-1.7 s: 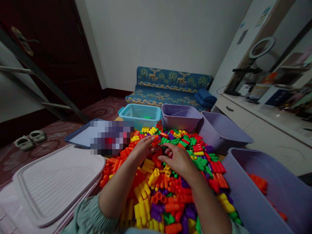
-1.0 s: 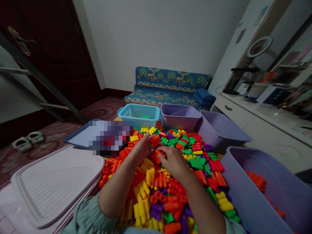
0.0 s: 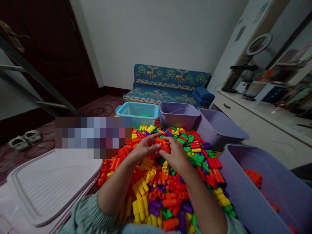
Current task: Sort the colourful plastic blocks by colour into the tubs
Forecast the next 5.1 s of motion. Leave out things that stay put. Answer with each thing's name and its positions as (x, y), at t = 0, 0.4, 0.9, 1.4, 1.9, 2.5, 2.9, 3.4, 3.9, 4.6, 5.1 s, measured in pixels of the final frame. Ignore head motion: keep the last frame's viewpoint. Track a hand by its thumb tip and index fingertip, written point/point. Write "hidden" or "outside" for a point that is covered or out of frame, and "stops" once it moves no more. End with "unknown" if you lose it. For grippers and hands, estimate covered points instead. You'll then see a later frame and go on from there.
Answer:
bunch of orange blocks: (164, 145) (173, 136) (281, 145) hidden hidden hidden hidden hidden hidden hidden hidden
bunch of red blocks: hidden hidden hidden hidden (161, 149) (162, 140) (159, 140) (153, 139) (135, 125) (120, 133) (120, 133)
left hand: (163, 146)/(164, 135) (161, 140)/(162, 134) (160, 139)/(159, 135) (160, 147)/(160, 140) (154, 153)/(160, 144) (158, 138)/(161, 135) (160, 140)/(163, 134) (149, 141)/(156, 130) (134, 132)/(135, 121) (147, 141)/(146, 135) (143, 154)/(146, 145)
right hand: (162, 150)/(162, 140) (168, 138)/(171, 135) (295, 147)/(280, 132) (257, 134)/(248, 130) (169, 154)/(164, 146) (166, 142)/(167, 135) (164, 142)/(164, 137) (165, 143)/(163, 136) (166, 140)/(164, 136) (168, 145)/(166, 139) (155, 185)/(154, 154)

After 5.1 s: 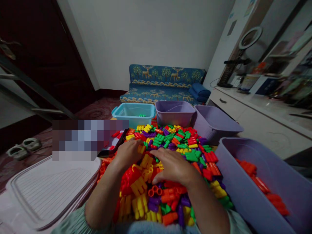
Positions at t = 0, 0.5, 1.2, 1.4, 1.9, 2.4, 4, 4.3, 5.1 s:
bunch of yellow blocks: hidden (148, 147) (150, 148) (150, 153) (152, 147) (152, 141) hidden (216, 120) hidden
left hand: (141, 154)/(144, 145) (148, 148)/(152, 141) (155, 152)/(154, 143) (151, 167)/(157, 146) (153, 151)/(157, 142) (158, 141)/(160, 143) (160, 147)/(159, 140) (160, 147)/(159, 141) (155, 156)/(158, 145)
right hand: (153, 182)/(151, 153) (152, 167)/(151, 149) (157, 156)/(156, 151) (157, 159)/(155, 151) (155, 157)/(154, 144) (156, 150)/(154, 139) unknown

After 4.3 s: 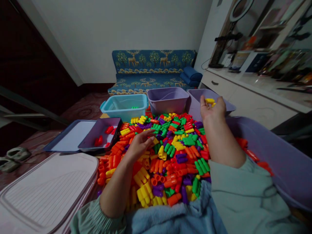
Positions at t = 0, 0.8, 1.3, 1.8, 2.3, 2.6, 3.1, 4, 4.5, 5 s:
bunch of yellow blocks: (161, 152) (159, 150) (156, 133) (158, 137) (158, 134) (156, 135) (161, 134) (215, 93) (211, 104) hidden
left hand: (157, 137)/(155, 131) (153, 146)/(155, 136) (155, 140)/(155, 130) (155, 137)/(156, 131) (156, 139)/(155, 130) (155, 137)/(155, 129) (158, 133)/(159, 131) (164, 135)/(163, 124) stops
right hand: (220, 98)/(215, 95) (160, 158)/(156, 149) (154, 136)/(157, 130) (156, 142)/(152, 131) (162, 128)/(162, 123) (155, 128)/(150, 133) (154, 136)/(157, 138) (220, 90)/(219, 89) (216, 99)/(214, 98) (208, 105)/(207, 102)

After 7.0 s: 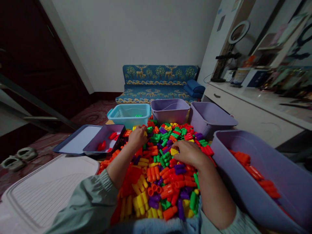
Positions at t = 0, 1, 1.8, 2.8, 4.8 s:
bunch of yellow blocks: (175, 151) (164, 135) (162, 140) (159, 142) (202, 116)
left hand: (145, 136)/(147, 130) (154, 141)/(154, 141) (154, 147)/(158, 143) (153, 143)/(156, 143) (156, 148)/(158, 142)
right hand: (177, 155)/(172, 150) (161, 136)/(162, 138) (162, 142)/(163, 141) (158, 145)/(157, 142) (202, 116)/(204, 115)

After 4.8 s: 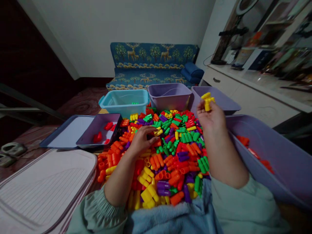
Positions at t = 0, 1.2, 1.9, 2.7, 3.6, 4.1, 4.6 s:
bunch of orange blocks: hidden hidden hidden (157, 141) (174, 128) (170, 130) (163, 129)
left hand: (158, 137)/(159, 130) (152, 138)/(151, 131) (147, 141)/(153, 135) (131, 153)/(130, 141) (155, 132)/(159, 123) (159, 141)/(159, 139) (160, 131)/(155, 129)
right hand: (208, 101)/(211, 99) (166, 135)/(164, 131) (158, 140)/(154, 138) (157, 143)/(156, 140) (172, 131)/(170, 125) (166, 133)/(167, 128) (160, 133)/(160, 129)

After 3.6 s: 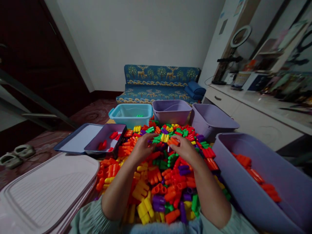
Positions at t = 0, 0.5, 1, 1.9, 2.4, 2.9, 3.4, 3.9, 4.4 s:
bunch of orange blocks: (173, 142) (169, 143) (162, 142) (174, 137) hidden hidden hidden hidden hidden
left hand: (155, 144)/(159, 136) (159, 153)/(159, 151) (159, 143)/(156, 141) (166, 146)/(170, 134) (191, 124)/(195, 120) (234, 142)/(238, 137) (129, 149)/(138, 139) (139, 152)/(136, 143) (139, 152)/(139, 142)
right hand: (171, 145)/(170, 138) (165, 146)/(167, 141) (159, 144)/(160, 142) (174, 133)/(176, 135) unknown

